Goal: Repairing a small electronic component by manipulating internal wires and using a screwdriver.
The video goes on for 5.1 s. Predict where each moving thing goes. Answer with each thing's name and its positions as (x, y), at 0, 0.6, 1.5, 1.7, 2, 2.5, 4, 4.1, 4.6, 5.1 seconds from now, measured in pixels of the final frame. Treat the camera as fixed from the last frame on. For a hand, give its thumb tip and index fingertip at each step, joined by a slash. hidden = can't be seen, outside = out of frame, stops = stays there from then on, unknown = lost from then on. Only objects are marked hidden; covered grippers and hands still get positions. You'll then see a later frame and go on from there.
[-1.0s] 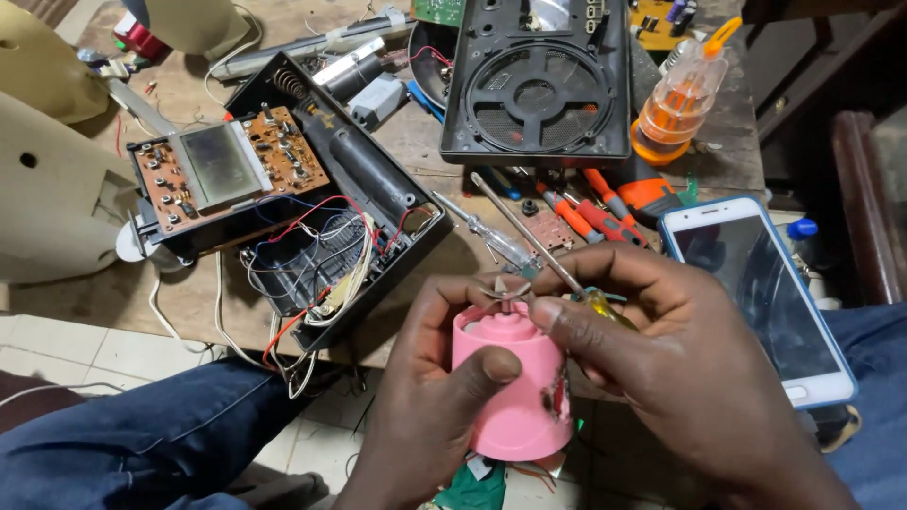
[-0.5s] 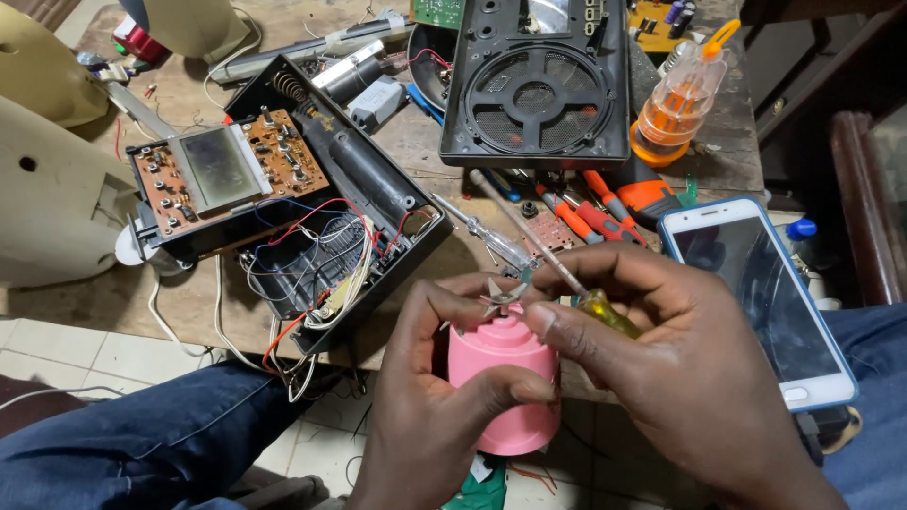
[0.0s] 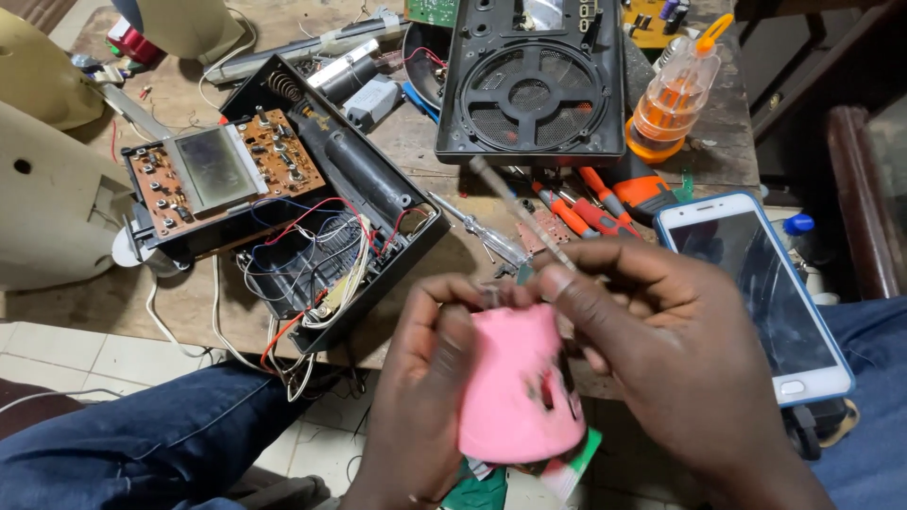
pink plastic motor housing: (516, 385) (458, 308) (460, 303) (461, 302) (455, 301) (450, 292) (509, 358) (512, 359) (529, 390) (515, 431)
yellow-handled screwdriver: (556, 252) (556, 286) (561, 306) (563, 316) (641, 271) (597, 278) (621, 283) (619, 283) (698, 284) (699, 268)
small green circuit board with wires: (572, 462) (525, 291) (536, 339) (547, 355) (533, 319) (531, 317) (528, 277) (532, 278) (527, 282) (520, 287)
left hand: (460, 324)/(482, 304) (379, 280)/(459, 258) (447, 313)/(438, 251) (443, 317)/(431, 247) (415, 308)/(433, 239) (427, 313)/(424, 231) (524, 411)/(508, 260) (520, 417)/(515, 266) (526, 440)/(536, 282) outside/(516, 299)
right hand: (550, 282)/(542, 264) (477, 371)/(498, 272) (498, 374)/(541, 320) (514, 394)/(546, 334) (581, 323)/(589, 315) (556, 298)/(549, 279) (531, 347)/(601, 338) (535, 348)/(574, 329) (586, 373)/(687, 345) (594, 350)/(688, 340)

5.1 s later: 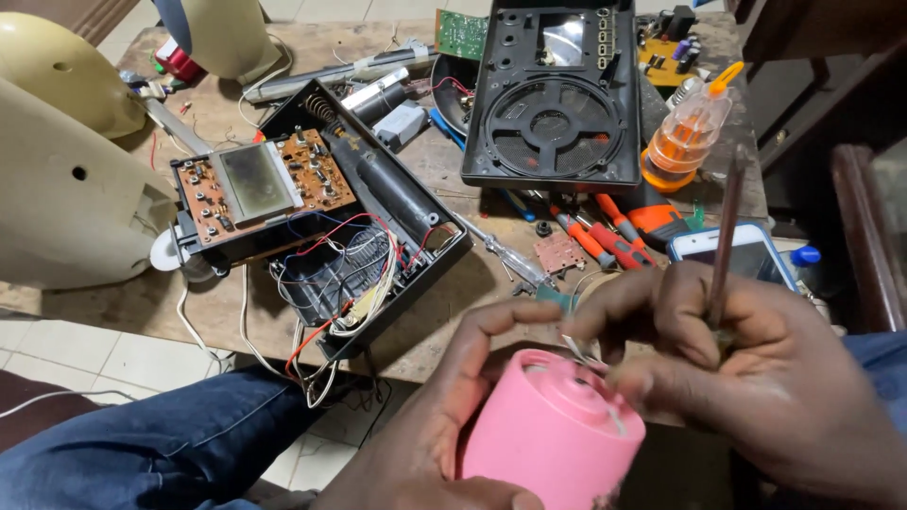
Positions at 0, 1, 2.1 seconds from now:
pink plastic motor housing: (550, 432) (417, 294) (463, 285)
yellow-handled screwdriver: (719, 290) (481, 248) hidden
small green circuit board with wires: (556, 300) (512, 314) (513, 382)
left hand: (531, 503)/(547, 313) (405, 308)/(370, 245) (411, 315)/(407, 236)
right hand: (618, 363)/(707, 357) (547, 312)/(531, 285) (558, 414)/(544, 369)

